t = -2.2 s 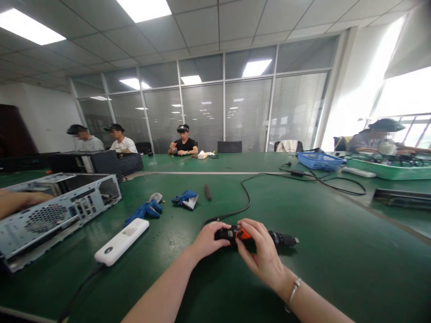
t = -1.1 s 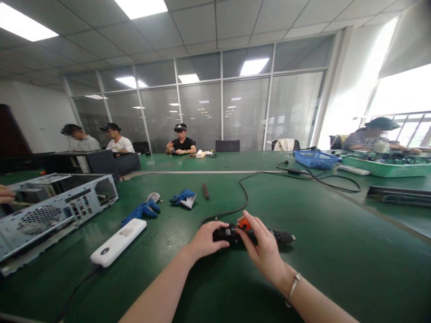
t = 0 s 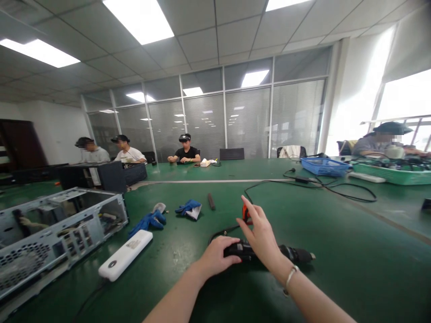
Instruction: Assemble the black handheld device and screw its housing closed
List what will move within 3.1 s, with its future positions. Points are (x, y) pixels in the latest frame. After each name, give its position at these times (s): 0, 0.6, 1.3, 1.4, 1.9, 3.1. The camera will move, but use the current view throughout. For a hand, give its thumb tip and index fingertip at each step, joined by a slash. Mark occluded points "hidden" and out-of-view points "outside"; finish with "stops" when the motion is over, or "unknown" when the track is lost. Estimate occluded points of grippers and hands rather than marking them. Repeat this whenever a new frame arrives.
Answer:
right hand: (244, 219)/(245, 198) (249, 225)/(252, 205) (248, 227)/(251, 207) stops

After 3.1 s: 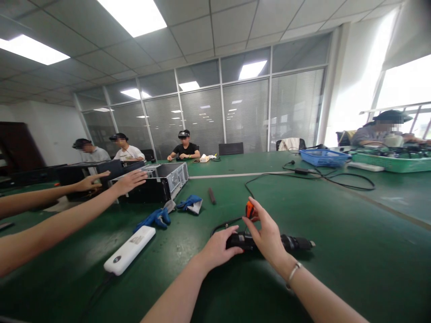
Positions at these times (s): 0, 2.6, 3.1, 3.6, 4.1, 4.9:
orange-handled screwdriver: (250, 214) (227, 229) (226, 225) (226, 226) (227, 225) (227, 229)
right hand: (247, 218)/(250, 199) (230, 233)/(222, 219) (231, 232)/(224, 214) (231, 234)/(224, 217) (231, 233)/(225, 215) (229, 234)/(223, 218)

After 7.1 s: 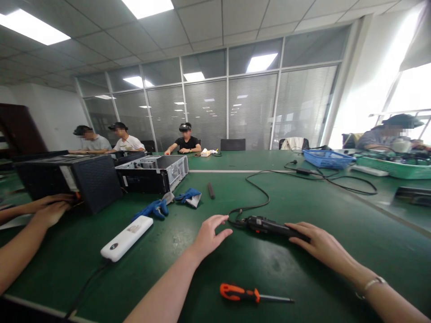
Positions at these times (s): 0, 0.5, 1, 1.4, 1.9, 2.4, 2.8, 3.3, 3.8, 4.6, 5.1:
black corded handheld device body: (281, 231) (346, 234) (408, 238) (418, 249) (418, 249) (418, 249) (418, 249) (418, 249) (418, 249) (418, 249) (365, 236)
black plastic housing cover: (276, 227) (333, 227) (398, 227) (365, 220) (359, 225) (333, 223) (316, 221) (262, 236) (255, 255) (255, 258) (255, 258)
left hand: (232, 232)/(231, 219) (232, 241)/(233, 235) (231, 239)/(234, 234) (231, 240)/(234, 236) (231, 241)/(234, 235) (231, 241)/(234, 236) (231, 241)/(235, 236) (222, 223)/(226, 223) (225, 226)/(227, 226) (228, 235)/(231, 236) (229, 237)/(231, 237)

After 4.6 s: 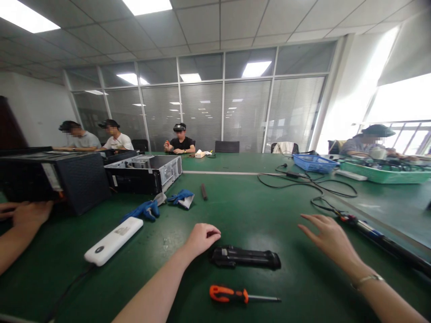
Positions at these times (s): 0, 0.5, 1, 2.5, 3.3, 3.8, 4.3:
black corded handheld device body: (389, 247) (345, 235) (312, 226) (244, 233) stops
black plastic housing cover: (246, 258) (246, 258) (246, 258) (240, 257) (243, 240) (239, 229) (238, 231)
left hand: (219, 236)/(222, 236) (220, 237)/(222, 238) (220, 237)/(223, 237) (217, 247)/(217, 226) (216, 250)/(220, 223) (217, 254)/(218, 218) (217, 249)/(218, 228)

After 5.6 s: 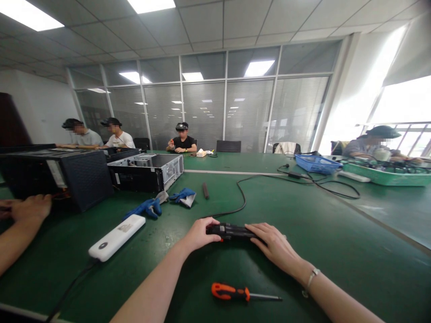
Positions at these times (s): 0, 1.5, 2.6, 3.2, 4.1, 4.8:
orange-handled screwdriver: (242, 293) (241, 227) (230, 226) (234, 218) (234, 220) (237, 219)
right hand: (254, 238)/(245, 226) (240, 231)/(241, 212) (233, 231)/(226, 214) (237, 227)/(237, 205) (234, 227)/(233, 208) (237, 227)/(240, 205)

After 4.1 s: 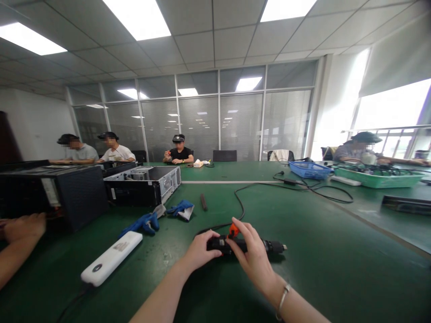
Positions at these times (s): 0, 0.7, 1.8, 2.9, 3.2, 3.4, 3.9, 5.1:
black corded handheld device body: (244, 246) (244, 245) (245, 246) (253, 255) stops
black plastic housing cover: (237, 243) (237, 243) (238, 243) (245, 252) stops
left hand: (221, 256)/(222, 239) (222, 256)/(221, 240) (222, 257)/(221, 240) (229, 271)/(226, 248) (229, 266)/(225, 250) (228, 262)/(226, 249) stops

